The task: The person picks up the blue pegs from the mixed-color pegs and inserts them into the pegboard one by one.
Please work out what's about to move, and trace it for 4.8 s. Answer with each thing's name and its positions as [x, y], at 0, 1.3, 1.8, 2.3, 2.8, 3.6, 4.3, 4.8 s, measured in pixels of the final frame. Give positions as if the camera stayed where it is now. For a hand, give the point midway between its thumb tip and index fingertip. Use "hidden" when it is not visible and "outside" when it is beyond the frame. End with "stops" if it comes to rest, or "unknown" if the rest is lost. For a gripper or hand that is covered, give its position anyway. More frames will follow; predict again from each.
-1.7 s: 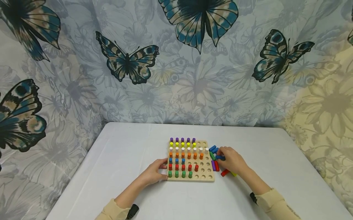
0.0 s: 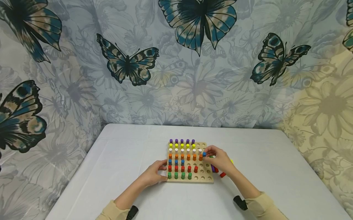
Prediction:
blue wooden peg: [205, 155] [189, 160] stops
right hand: [209, 156] [194, 161] [194, 162] [194, 164] [195, 163] [206, 157] [218, 152] [223, 153]

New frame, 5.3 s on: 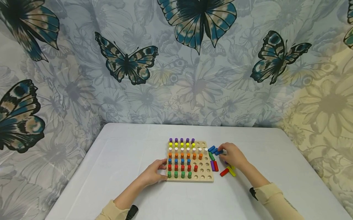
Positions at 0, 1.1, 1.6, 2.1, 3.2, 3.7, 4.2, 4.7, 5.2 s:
blue wooden peg: [219, 153] [219, 154] [220, 154] [218, 153] [211, 154] [206, 157] [200, 158] [198, 161] [197, 162]
right hand: [224, 154] [224, 156] [224, 156] [222, 154] [216, 155] [212, 157] [206, 159] [204, 161] [202, 162]

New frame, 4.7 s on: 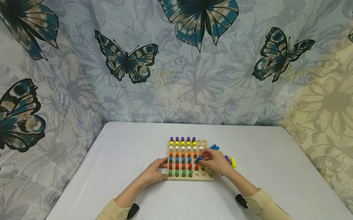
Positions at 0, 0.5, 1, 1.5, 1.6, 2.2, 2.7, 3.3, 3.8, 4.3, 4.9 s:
right hand: [204, 160] [203, 161] [203, 161] [204, 161] [205, 161] [212, 158] [218, 156] stops

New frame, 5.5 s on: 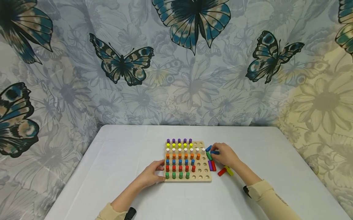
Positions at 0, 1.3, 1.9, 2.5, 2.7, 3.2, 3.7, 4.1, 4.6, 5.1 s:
blue wooden peg: [215, 152] [212, 151] [209, 151] [205, 154] [203, 155] [201, 160] stops
right hand: [216, 154] [217, 149] [215, 148] [210, 152] [209, 154] [206, 159] [206, 161] [205, 162] [205, 162] [206, 160]

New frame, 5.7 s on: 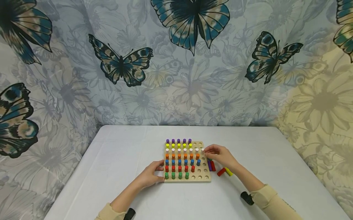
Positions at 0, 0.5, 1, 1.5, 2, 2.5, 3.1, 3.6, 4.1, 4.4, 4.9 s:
blue wooden peg: [208, 148] [208, 148] [208, 148] [208, 149] [209, 149] [210, 150] [210, 148] [211, 146] [211, 149] [209, 152] [207, 160]
right hand: [210, 153] [215, 149] [216, 148] [213, 150] [213, 152] [213, 152] [215, 150] [216, 148] [216, 151] [215, 153] [212, 159]

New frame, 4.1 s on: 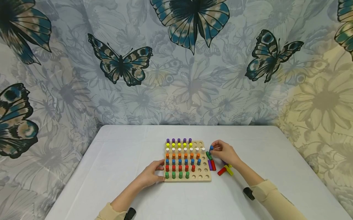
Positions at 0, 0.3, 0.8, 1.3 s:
blue wooden peg: [211, 149] [210, 151] [207, 160] [205, 161]
right hand: [216, 150] [215, 153] [212, 159] [211, 161]

